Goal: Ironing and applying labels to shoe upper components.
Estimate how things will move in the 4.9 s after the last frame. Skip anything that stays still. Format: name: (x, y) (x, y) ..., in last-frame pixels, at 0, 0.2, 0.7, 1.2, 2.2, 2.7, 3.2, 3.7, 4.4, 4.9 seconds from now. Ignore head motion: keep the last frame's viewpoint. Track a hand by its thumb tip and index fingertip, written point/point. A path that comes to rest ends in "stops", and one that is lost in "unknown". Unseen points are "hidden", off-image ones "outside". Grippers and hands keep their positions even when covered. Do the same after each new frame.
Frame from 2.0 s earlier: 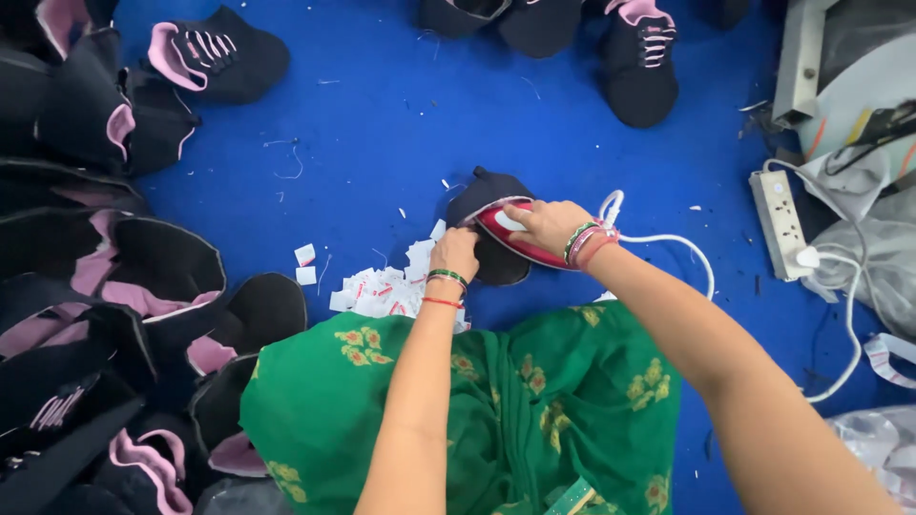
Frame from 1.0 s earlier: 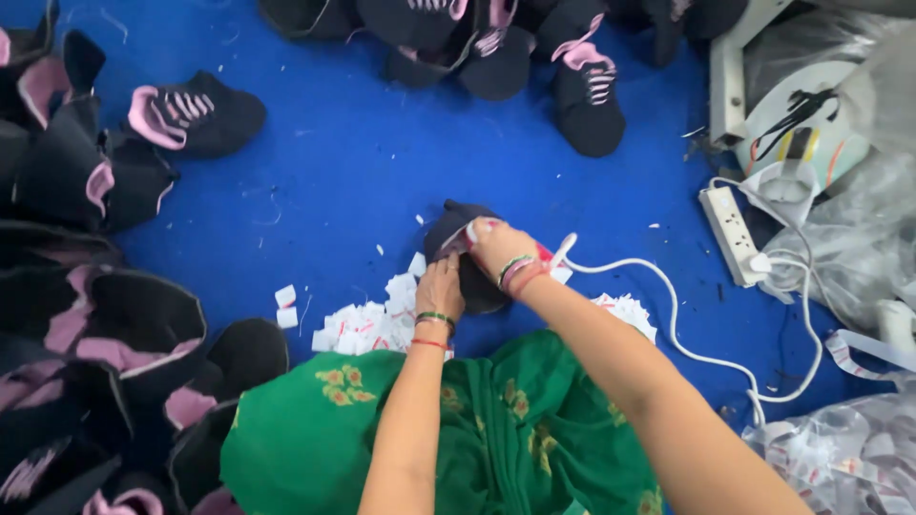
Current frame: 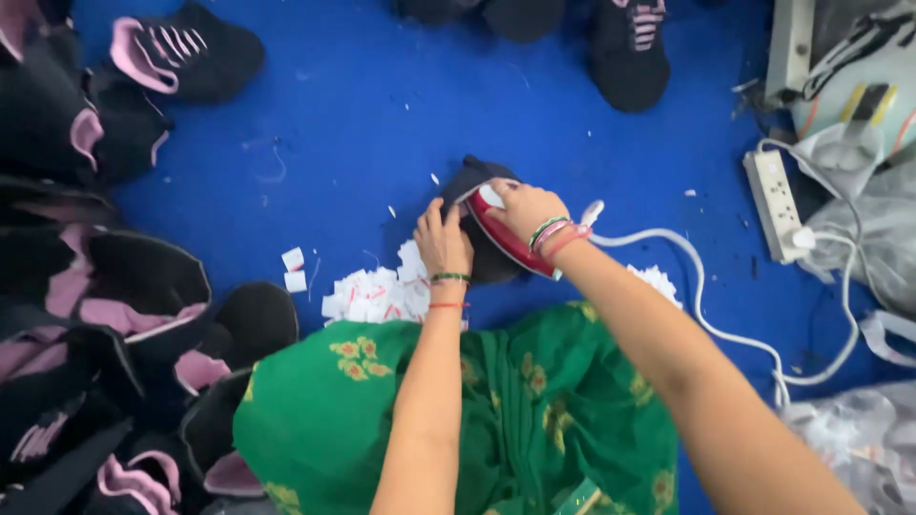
red and white electric iron: (524, 229) (522, 223) (534, 222) (606, 160) (613, 164) stops
black shoe upper with pink lining: (136, 293) (136, 293) (136, 293) (136, 293) (136, 262) (510, 170) (498, 186) (504, 197) (503, 204) (505, 205)
left hand: (456, 232)/(455, 209) (455, 231)/(452, 205) (453, 230)/(456, 200) (456, 215)/(466, 199) (229, 258)/(223, 258) (443, 122)/(440, 151) (473, 224)/(464, 193) (402, 206)/(408, 196) (434, 210)/(425, 201) (421, 206)/(419, 207)
right hand: (487, 216)/(494, 189) (490, 217)/(487, 186) (502, 219)/(502, 189) (614, 136)/(635, 128) (595, 205)/(598, 199) (493, 241)/(505, 203) (504, 221)/(504, 205) (505, 233)/(511, 203) (488, 237)/(497, 195) (483, 238)/(480, 206)

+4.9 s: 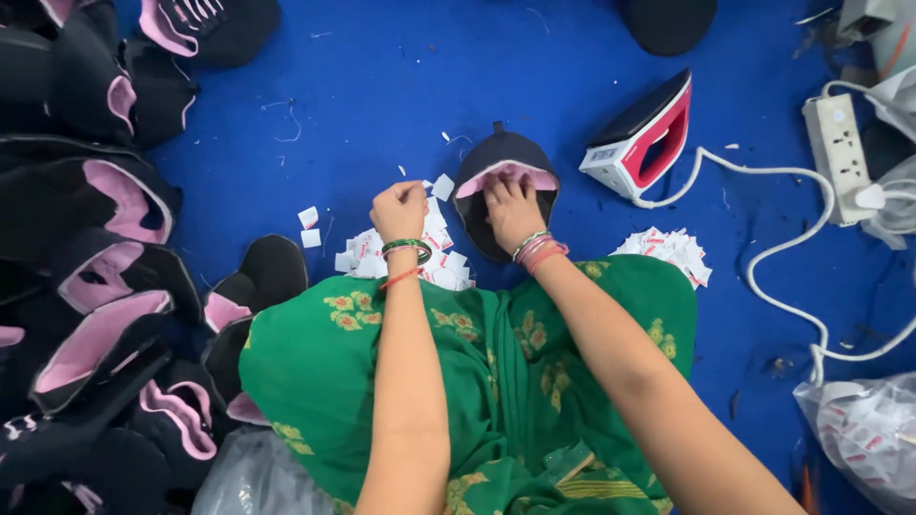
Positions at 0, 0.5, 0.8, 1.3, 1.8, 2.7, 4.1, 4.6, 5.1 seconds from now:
black shoe upper with pink lining: (505, 190) (507, 189) (508, 195) (498, 210) (491, 190) (482, 187) (493, 175) (500, 171) (484, 171)
small white label: (425, 186) (439, 190) (460, 191) (475, 209) (483, 202) (489, 172) (485, 169) (488, 160) (481, 166)
left hand: (420, 186)/(419, 186) (433, 193)/(432, 187) (468, 189)/(468, 183) (472, 202)/(472, 196) (475, 196)/(475, 189) (485, 168)/(479, 163) (480, 189)/(484, 167) (481, 190)/(487, 164) (472, 190)/(476, 158)
right hand: (490, 220)/(487, 185) (490, 187)/(483, 177) (488, 206)/(482, 190) (476, 233)/(479, 205) (475, 220)/(472, 185) (514, 200)/(509, 172) (502, 200)/(496, 170) (499, 188)/(497, 161) (503, 195)/(493, 168)

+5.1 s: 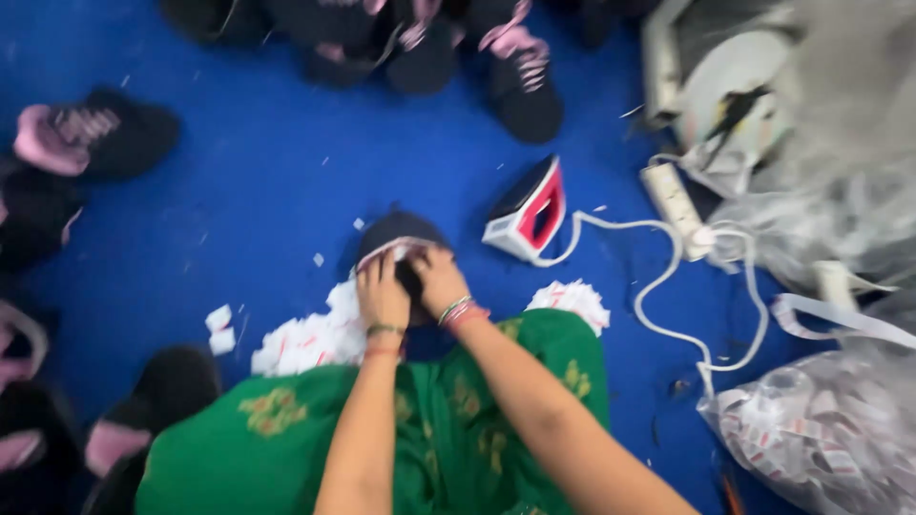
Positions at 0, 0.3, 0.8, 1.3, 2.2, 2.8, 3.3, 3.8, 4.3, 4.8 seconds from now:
red and white electric iron: (528, 215) (528, 215) (528, 215) (528, 215) (498, 262) (467, 249) (462, 260) (459, 266) (478, 264) (465, 269)
black shoe upper with pink lining: (401, 260) (407, 258) (406, 260) (408, 264) (411, 261) (414, 253) (416, 247) (418, 256) (415, 251) (414, 259)
right hand: (424, 276)/(410, 253) (429, 274)/(411, 251) (424, 273)/(407, 244) (566, 198)/(573, 190) (468, 261)/(462, 227) (418, 255)/(421, 228) (422, 254)/(430, 229) (418, 255)/(423, 229) (441, 260)/(444, 230) (425, 256)/(430, 229)

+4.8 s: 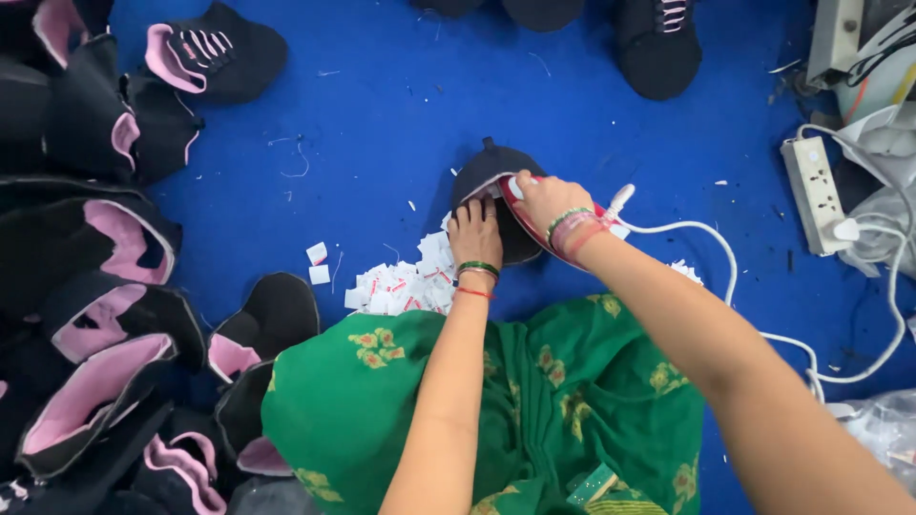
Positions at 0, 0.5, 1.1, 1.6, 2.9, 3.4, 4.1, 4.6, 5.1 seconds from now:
red and white electric iron: (555, 220) (553, 214) (534, 211) (563, 214) (614, 174) (633, 177) stops
black shoe upper with pink lining: (268, 322) (268, 322) (268, 322) (268, 322) (268, 322) (264, 329) (519, 148) (535, 216) (538, 223)
right hand: (515, 201)/(525, 173) (512, 197)/(525, 174) (497, 189)/(509, 161) (532, 199)/(535, 171) (613, 169)/(630, 152) (589, 223)/(589, 215) (533, 240)/(532, 198) (552, 233)/(567, 210) (703, 292)/(712, 283)

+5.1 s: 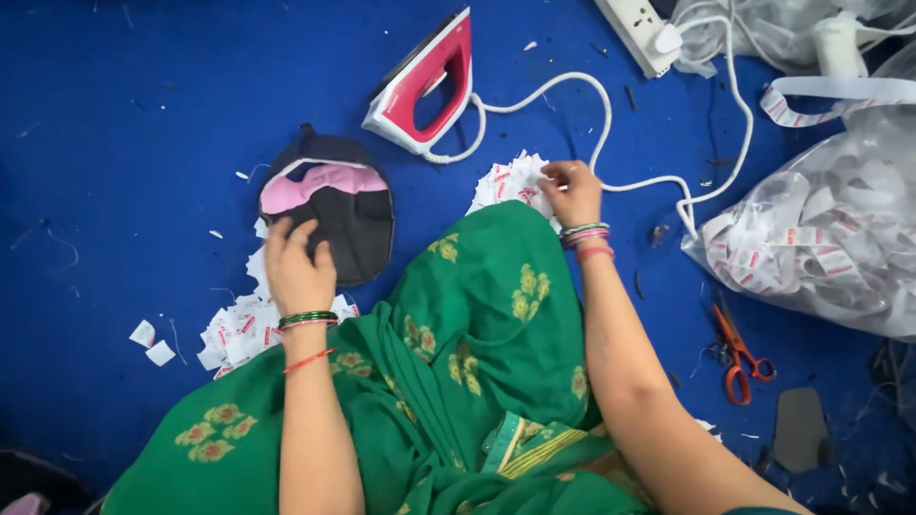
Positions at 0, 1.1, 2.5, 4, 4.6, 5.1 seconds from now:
black shoe upper with pink lining: (329, 207) (325, 230) (335, 222) (326, 213) (319, 216) (320, 207)
small white label: (545, 176) (327, 249) (332, 206) (319, 193) (317, 197) (315, 190)
left hand: (327, 248)/(315, 225) (322, 243)/(322, 239) (321, 216)/(317, 206) (330, 227)/(313, 197) (330, 230)/(308, 204) (328, 219)/(304, 194)
right hand: (541, 184)/(546, 171) (354, 235)/(345, 202) (366, 229)/(332, 204) (356, 218)/(325, 193) (363, 208)/(340, 191) (448, 108)/(480, 66)

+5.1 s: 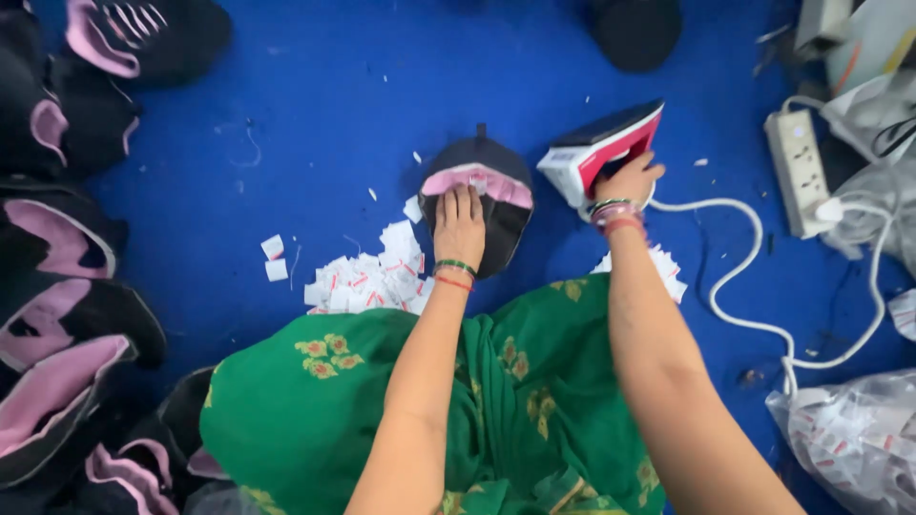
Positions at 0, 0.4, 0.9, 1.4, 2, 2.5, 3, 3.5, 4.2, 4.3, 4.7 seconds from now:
red and white electric iron: (601, 154) (603, 153) (637, 154) (548, 198) (553, 206) (553, 213) (524, 218) (540, 210) (529, 206) (531, 209) (528, 213)
black shoe upper with pink lining: (478, 200) (483, 199) (487, 182) (480, 191) (482, 197) (484, 195) (479, 197) (483, 193) stops
small white label: (478, 185) (485, 181) (486, 164) (481, 171) hidden hidden hidden hidden hidden hidden hidden
left hand: (475, 213)/(468, 184) (483, 207)/(477, 180) (484, 196)/(478, 171) (481, 197)/(473, 168) (482, 212)/(474, 185) (478, 209)/(472, 183) (473, 223)/(472, 191) (472, 220)/(473, 186) (469, 223)/(471, 192) (469, 222)/(471, 192) (475, 227)/(474, 195)
right hand: (607, 170)/(657, 149) (618, 143)/(654, 105) (615, 141)/(627, 92) (515, 204)/(520, 160) (500, 194)/(507, 164) (507, 191)/(515, 168) (491, 200)/(508, 167) (501, 209)/(508, 175) (497, 188)/(505, 162) (500, 193)/(509, 164) (501, 180)/(517, 160)

